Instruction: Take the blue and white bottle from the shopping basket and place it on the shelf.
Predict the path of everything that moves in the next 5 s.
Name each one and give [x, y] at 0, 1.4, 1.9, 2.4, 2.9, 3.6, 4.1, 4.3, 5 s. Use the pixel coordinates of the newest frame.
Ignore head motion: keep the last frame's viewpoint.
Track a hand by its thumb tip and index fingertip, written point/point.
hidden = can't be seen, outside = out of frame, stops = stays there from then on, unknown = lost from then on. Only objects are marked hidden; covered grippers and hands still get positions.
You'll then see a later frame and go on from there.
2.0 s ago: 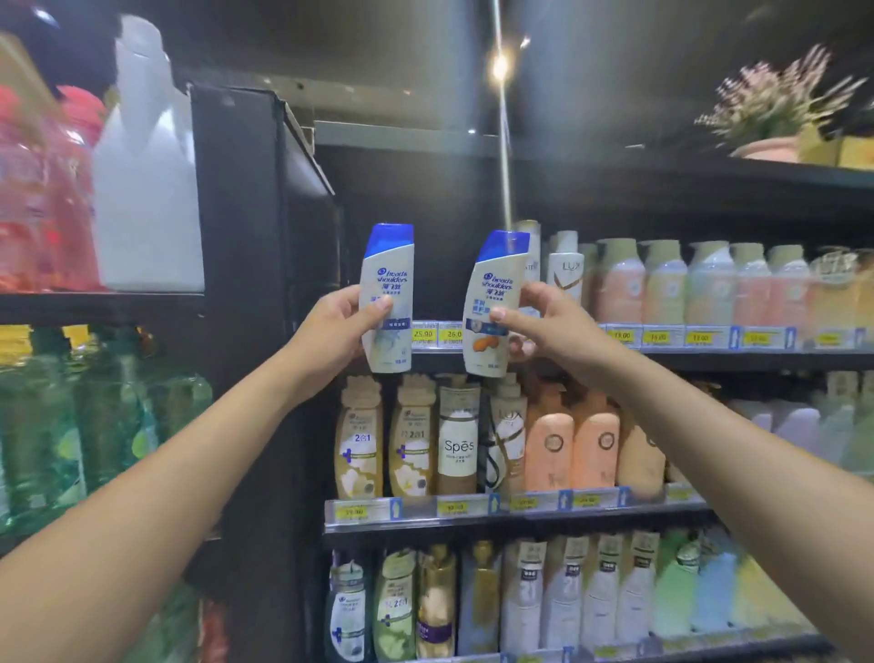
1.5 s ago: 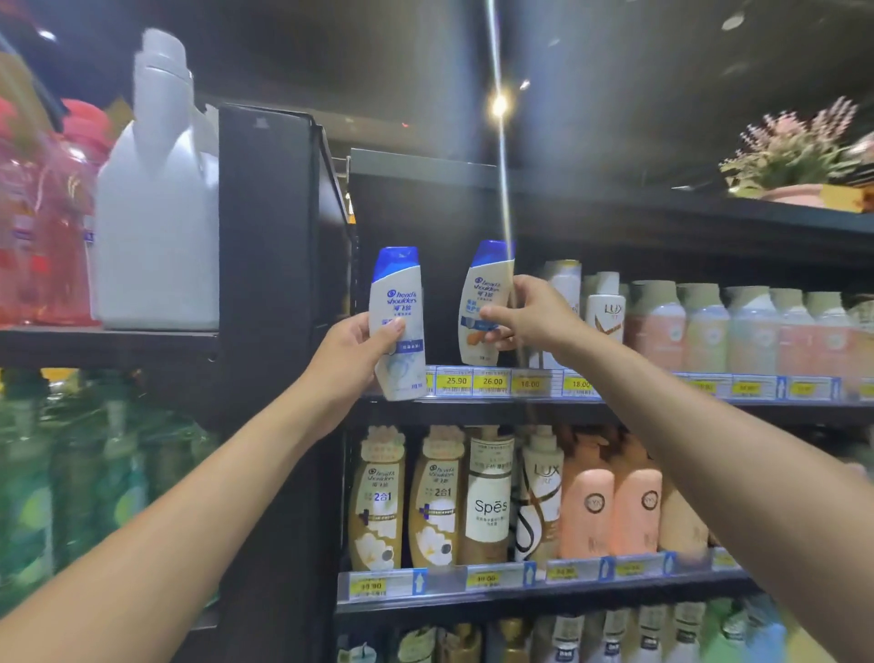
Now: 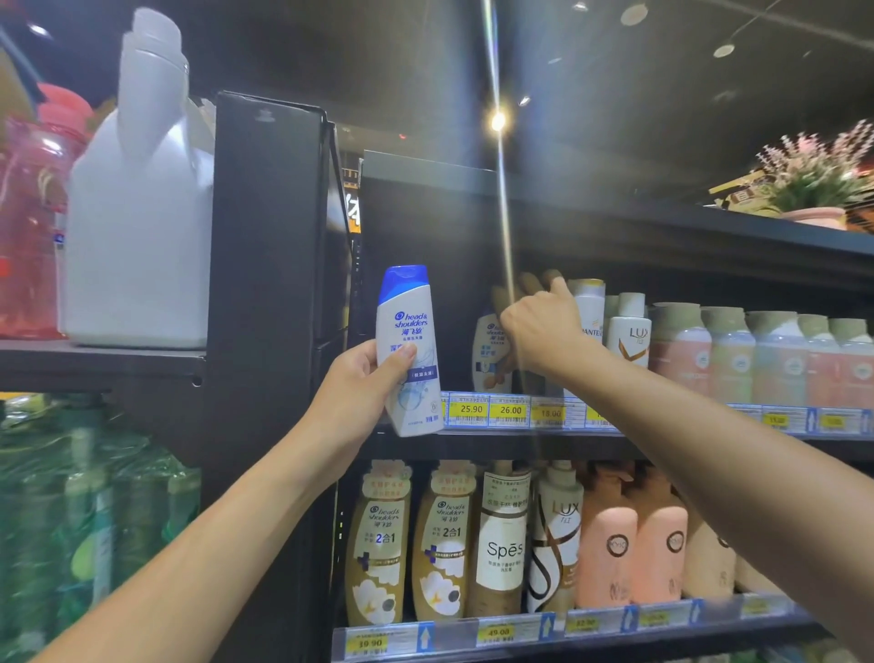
blue and white shampoo bottle with water label: [410, 350] [458, 342] [451, 344] [449, 346] [453, 344] [453, 344] [453, 344] [453, 344] hidden
left hand: [408, 343]/[421, 345] [361, 338]/[360, 277] [353, 338]/[355, 288] [353, 337]/[354, 291] [353, 336]/[352, 292] [362, 345]/[369, 286] outside/[260, 577] outside unknown
right hand: [493, 373]/[511, 309] [467, 330]/[461, 285] [452, 352]/[463, 292] [451, 349]/[456, 289] [505, 330]/[512, 318] [487, 343]/[496, 323] [406, 631]/[404, 555] outside outside

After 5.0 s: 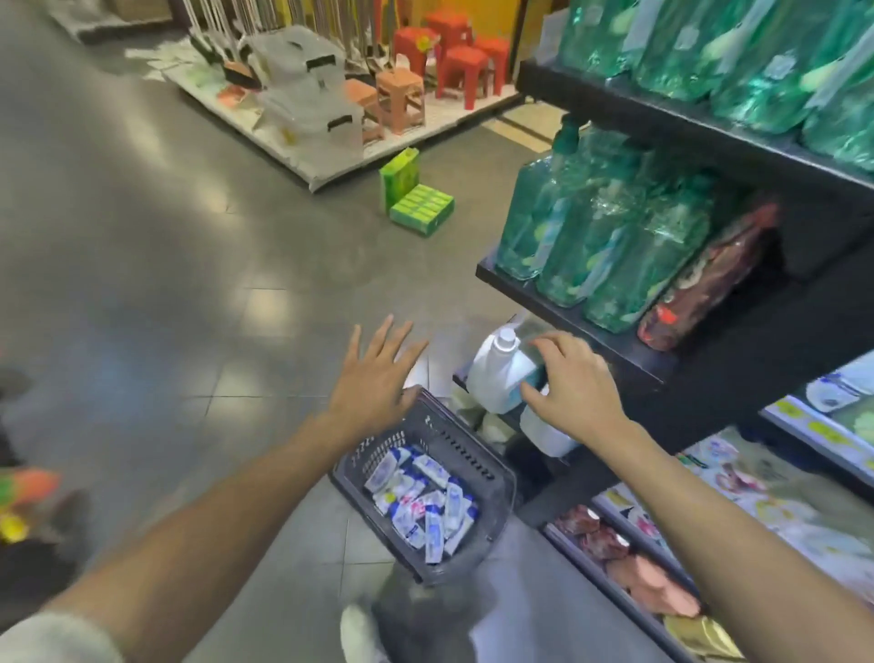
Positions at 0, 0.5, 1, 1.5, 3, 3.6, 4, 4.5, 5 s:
blue and white shampoo bottle with almond label: [453, 506] [453, 506] [453, 506] [448, 501] [414, 474] [387, 475] [386, 475] [391, 470] [389, 465]
blue and white shampoo bottle with water label: [433, 535] [433, 535] [433, 535] [433, 535] [433, 535] [430, 538] [429, 528] [422, 472] [422, 458]
left hand: [418, 385]/[421, 338] [413, 464]/[413, 430] [407, 495]/[401, 466] [400, 491]/[394, 465] [403, 459]/[403, 451] [378, 461]/[375, 452] [378, 461]/[376, 453] [387, 447]/[393, 448] [384, 442]/[389, 440]
right hand: [522, 388]/[533, 347] [465, 458]/[471, 429] [448, 509]/[457, 487] [443, 511]/[464, 494] [426, 473]/[411, 480] [419, 519]/[433, 516] [420, 512]/[436, 504] [427, 460]/[423, 450] [423, 430]/[411, 438]

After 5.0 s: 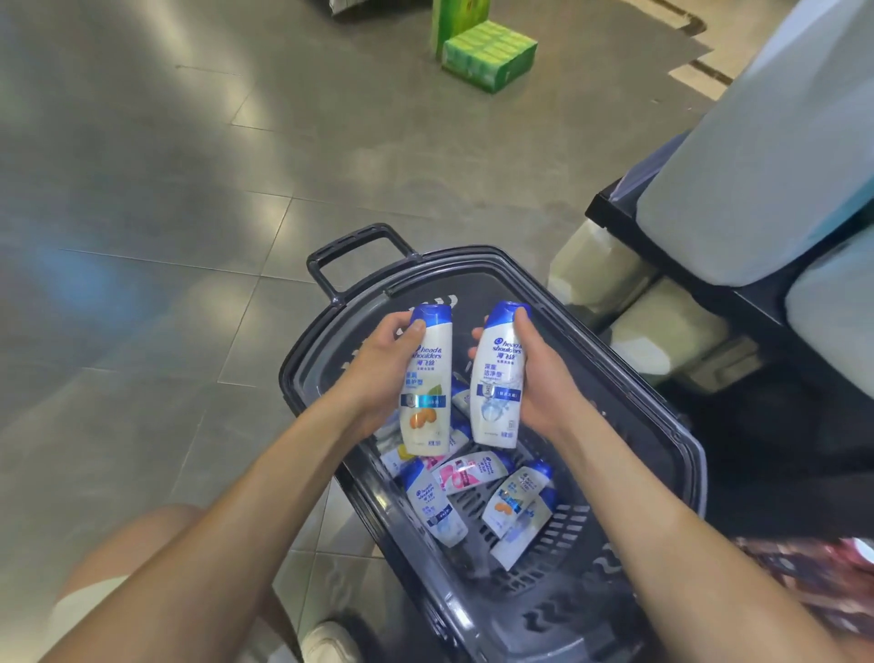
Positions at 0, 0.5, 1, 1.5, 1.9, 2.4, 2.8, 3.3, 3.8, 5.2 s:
blue and white shampoo bottle with almond label: [426, 380] [487, 136] hidden hidden hidden hidden hidden hidden hidden hidden
blue and white shampoo bottle with water label: [498, 376] [720, 98] hidden hidden hidden hidden hidden hidden hidden hidden
left hand: [420, 324]/[430, 325] outside unknown
right hand: [512, 314]/[477, 330] outside/[625, 22] unknown

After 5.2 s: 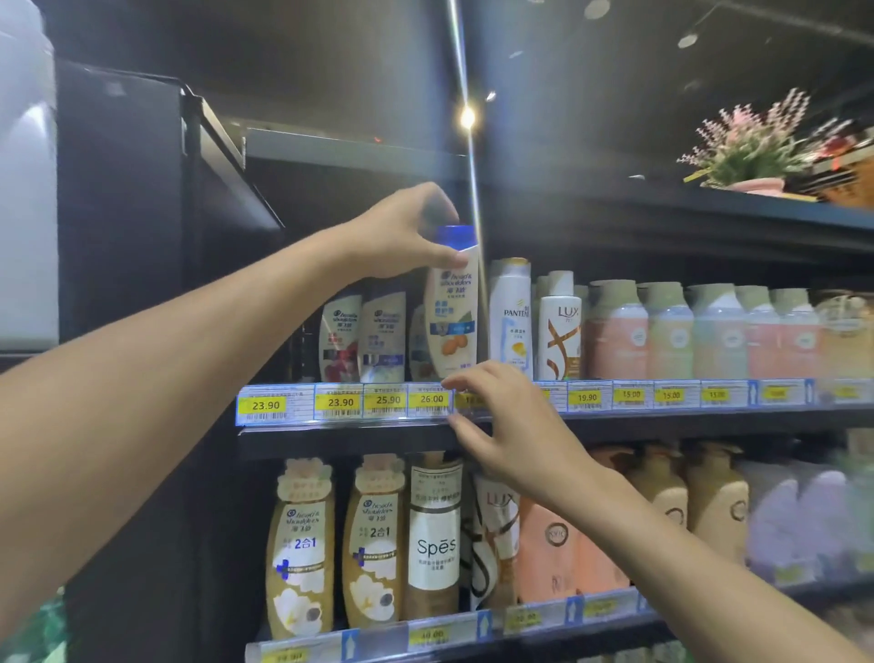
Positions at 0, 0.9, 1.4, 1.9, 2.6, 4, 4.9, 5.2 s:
blue and white shampoo bottle with almond label: [452, 301] [432, 332] [427, 334] [429, 335] [431, 339] [439, 349] hidden hidden
left hand: [466, 259]/[454, 225] [446, 309]/[442, 280] [435, 312]/[425, 283] [415, 344]/[447, 289] [436, 336]/[428, 284] outside unknown
right hand: [453, 413]/[446, 385] [449, 430]/[442, 402] [448, 434]/[439, 409] [446, 437]/[438, 414] [444, 437]/[437, 419] outside unknown

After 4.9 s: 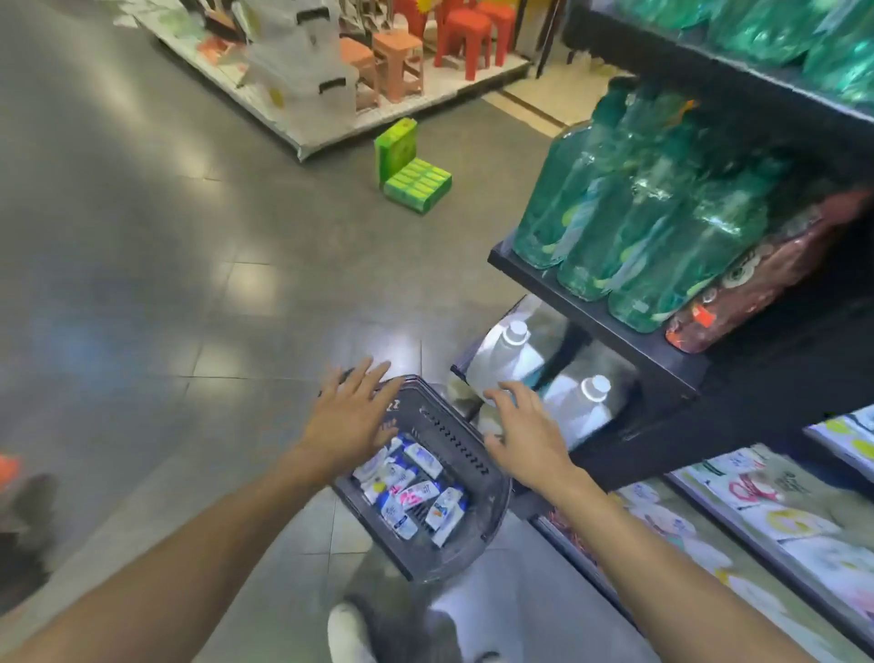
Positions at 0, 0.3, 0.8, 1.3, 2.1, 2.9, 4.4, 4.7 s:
blue and white shampoo bottle with water label: [396, 514] [396, 514] [396, 514] [393, 510] [383, 454] [377, 452] [372, 433] [360, 399]
blue and white shampoo bottle with almond label: [444, 507] [444, 507] [444, 507] [444, 507] [444, 507] [436, 507] [456, 466] [485, 440]
left hand: [400, 430]/[397, 378] [399, 459]/[397, 418] [393, 468]/[390, 443] [355, 430]/[370, 427] [387, 450]/[392, 441] [381, 444]/[382, 437] [374, 445]/[375, 435] [368, 415]/[370, 401]
right hand: [487, 435]/[488, 397] [458, 464]/[461, 433] [413, 498]/[413, 473] [386, 512]/[394, 503] [394, 431]/[392, 422] [454, 505]/[449, 488] [464, 473]/[478, 460] [494, 430]/[509, 424]

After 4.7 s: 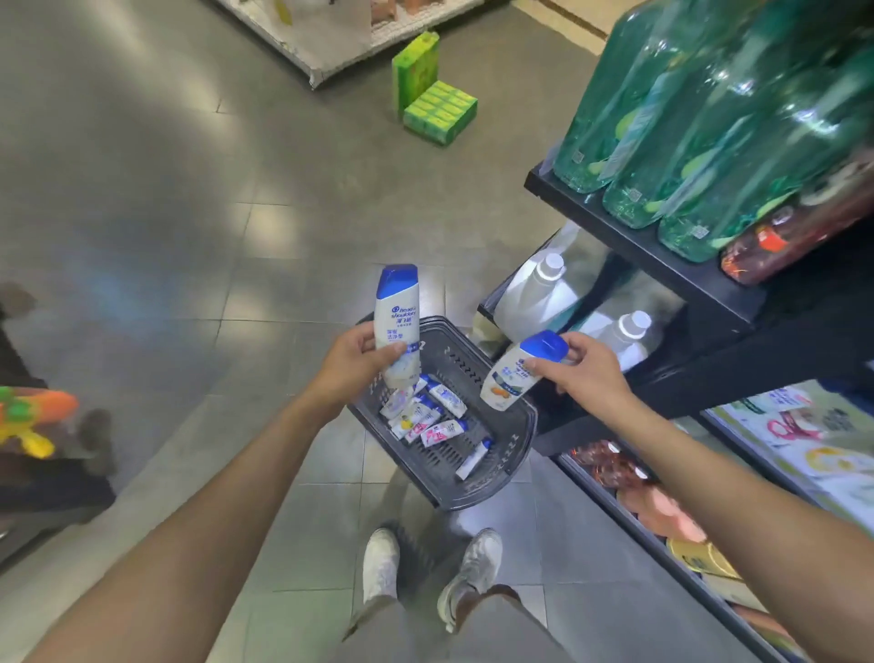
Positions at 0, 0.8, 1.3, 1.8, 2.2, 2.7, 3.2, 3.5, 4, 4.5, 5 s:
blue and white shampoo bottle with water label: [397, 325] outside hidden hidden hidden hidden hidden hidden hidden hidden hidden
blue and white shampoo bottle with almond label: [522, 370] outside hidden hidden hidden hidden hidden hidden hidden hidden hidden
left hand: [401, 349]/[402, 335] [795, 170]/[839, 148] unknown
right hand: [529, 363]/[544, 357] outside unknown

